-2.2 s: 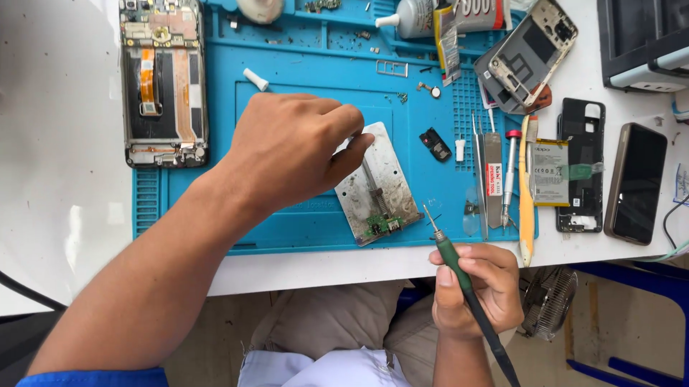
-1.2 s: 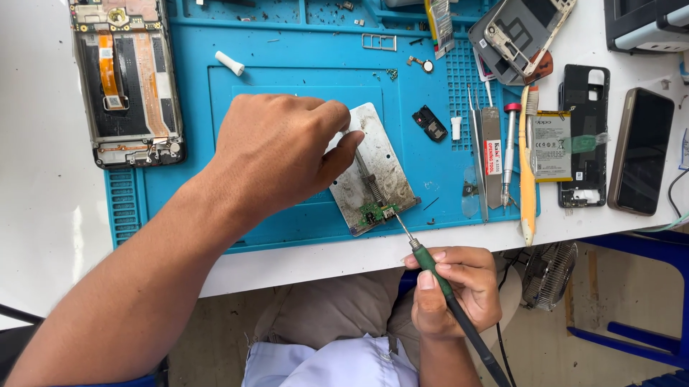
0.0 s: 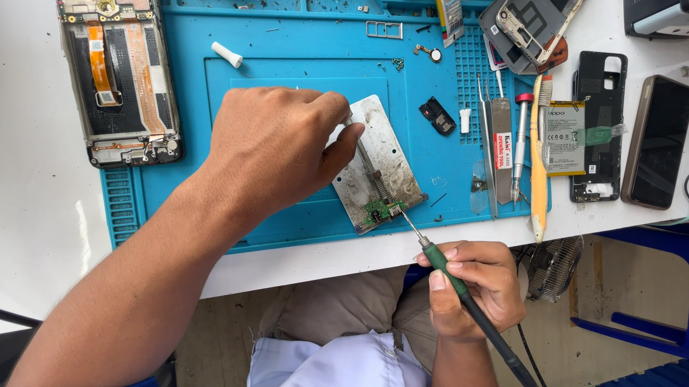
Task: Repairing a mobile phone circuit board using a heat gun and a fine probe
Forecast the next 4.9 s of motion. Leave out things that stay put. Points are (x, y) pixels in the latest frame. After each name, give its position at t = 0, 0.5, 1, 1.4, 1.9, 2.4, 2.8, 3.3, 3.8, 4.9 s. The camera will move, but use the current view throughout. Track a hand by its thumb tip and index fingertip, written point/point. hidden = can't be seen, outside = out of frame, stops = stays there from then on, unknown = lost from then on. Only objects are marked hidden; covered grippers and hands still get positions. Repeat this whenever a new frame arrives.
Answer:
soldering iron with green and black handle: (460, 289) (457, 288) (483, 274) stops
left hand: (354, 122)/(319, 133) (303, 51)/(270, 90) (272, 37)/(259, 34) (272, 25)/(257, 36) (278, 46)/(266, 40) (278, 42)/(255, 48) (278, 36)/(250, 45) (275, 34)/(251, 62) (321, 86)/(324, 74) (380, 176)/(409, 172)
right hand: (438, 273)/(454, 271) (435, 274)/(452, 271) (468, 257)/(484, 256) (467, 258)/(480, 254) (466, 258)/(479, 256) (466, 259)/(480, 257) (467, 260)/(479, 254) (469, 259)/(482, 253) stops

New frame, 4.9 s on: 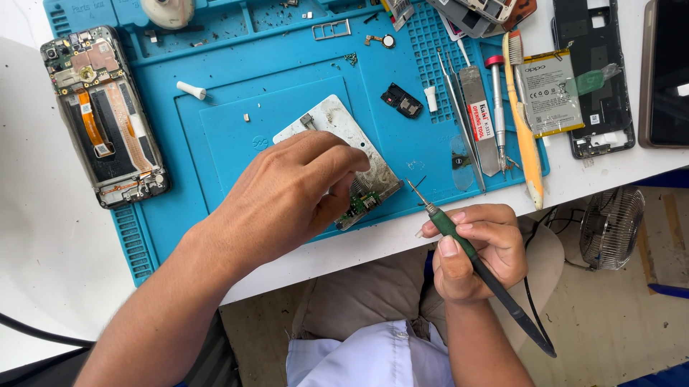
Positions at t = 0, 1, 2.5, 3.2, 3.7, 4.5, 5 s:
soldering iron with green and black handle: (469, 250) (462, 260) (446, 270) stops
left hand: (338, 174)/(360, 165) (352, 188)/(379, 164) (365, 184)/(395, 148) (360, 184)/(394, 150) (359, 187)/(394, 152) (357, 187)/(393, 154) (364, 184)/(398, 155)
right hand: (453, 239)/(465, 233) (438, 248)/(455, 242) (423, 254)/(436, 248) stops

